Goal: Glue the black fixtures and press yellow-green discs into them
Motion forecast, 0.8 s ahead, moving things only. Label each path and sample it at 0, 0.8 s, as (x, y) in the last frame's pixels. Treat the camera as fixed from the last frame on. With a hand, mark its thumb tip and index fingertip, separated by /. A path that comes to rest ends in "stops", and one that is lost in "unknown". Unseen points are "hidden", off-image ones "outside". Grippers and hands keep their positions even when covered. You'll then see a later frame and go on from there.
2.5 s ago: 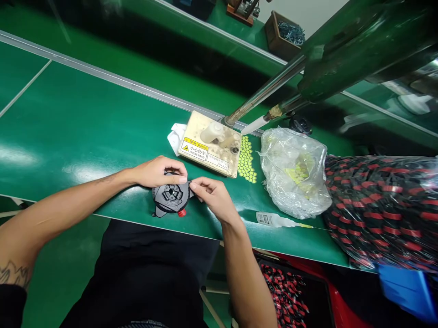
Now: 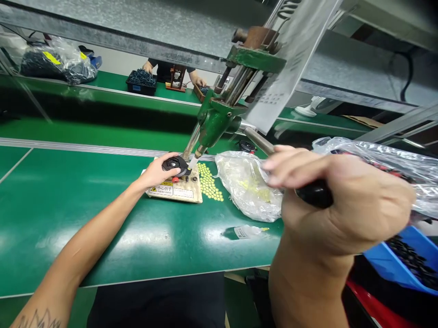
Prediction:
metal press lever with black knob: (284, 162) (242, 172)
right hand: (315, 167)/(284, 195) (240, 190)/(232, 210)

